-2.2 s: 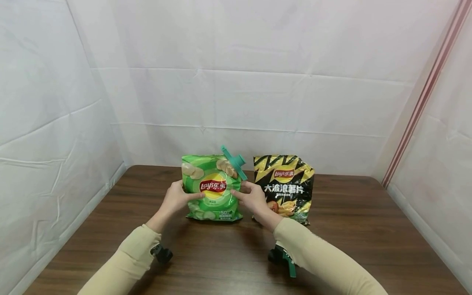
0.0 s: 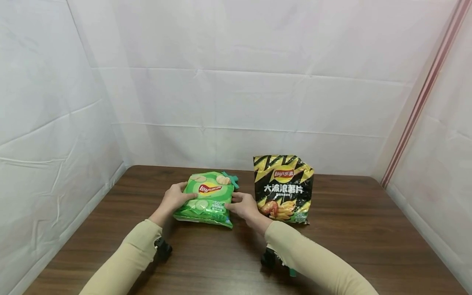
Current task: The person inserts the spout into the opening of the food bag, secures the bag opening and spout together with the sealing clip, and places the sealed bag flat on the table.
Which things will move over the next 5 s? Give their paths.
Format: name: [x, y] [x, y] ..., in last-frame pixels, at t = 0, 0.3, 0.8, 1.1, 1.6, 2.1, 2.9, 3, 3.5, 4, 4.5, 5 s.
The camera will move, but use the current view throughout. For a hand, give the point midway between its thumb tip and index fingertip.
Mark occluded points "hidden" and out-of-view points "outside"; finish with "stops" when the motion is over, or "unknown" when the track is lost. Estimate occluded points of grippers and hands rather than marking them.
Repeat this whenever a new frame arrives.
teal hinged sealing clip: [292, 273] [292, 273] [292, 273] [292, 273] [292, 273] [292, 273] [292, 273] [292, 273] [298, 254] [298, 255] [298, 251] [299, 245]
teal capped spout: [297, 254] [297, 254] [297, 254] [297, 254] [297, 254] [297, 254] [297, 254] [297, 254] [297, 254] [296, 254] [296, 248] [297, 241]
left hand: [190, 185] [190, 184] [201, 178] [216, 181] [235, 190] [248, 201] [263, 213] [263, 214] [263, 215] [261, 213] [262, 210] [262, 208]
right hand: [224, 196] [225, 197] [229, 199] [240, 200] [262, 205] [282, 217] [291, 241] [290, 242] [288, 248] [287, 249] [287, 244] [288, 235]

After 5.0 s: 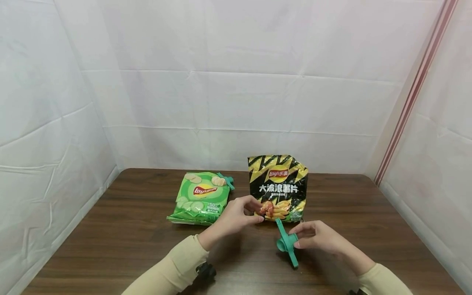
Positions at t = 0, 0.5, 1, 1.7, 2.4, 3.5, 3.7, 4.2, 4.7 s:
teal hinged sealing clip: [287, 243] [287, 236] [284, 234] [283, 230] [282, 225] [282, 226] [283, 226] [282, 229] [281, 233]
teal capped spout: [293, 240] [293, 234] [289, 231] [287, 226] [288, 218] [288, 218] [288, 219] [288, 222] [287, 225]
left hand: [257, 209] [265, 207] [270, 212] [266, 213] [261, 211] [259, 212] [259, 213] [259, 216] [260, 220]
right hand: [284, 234] [284, 228] [281, 224] [280, 218] [279, 211] [279, 214] [279, 214] [278, 217] [278, 220]

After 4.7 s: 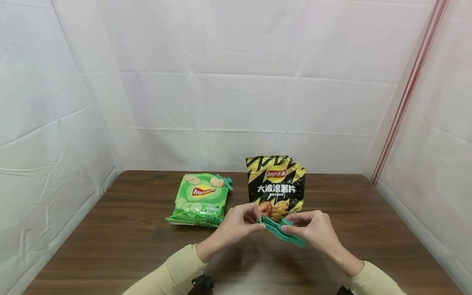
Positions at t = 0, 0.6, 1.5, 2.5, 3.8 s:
teal hinged sealing clip: [280, 233] [280, 240] [283, 255] [283, 257] [283, 259]
teal capped spout: [285, 225] [285, 229] [288, 230] [294, 228] [297, 225]
left hand: [258, 220] [257, 225] [253, 239] [249, 247] [250, 248]
right hand: [276, 220] [275, 225] [282, 220] [290, 218] [292, 216]

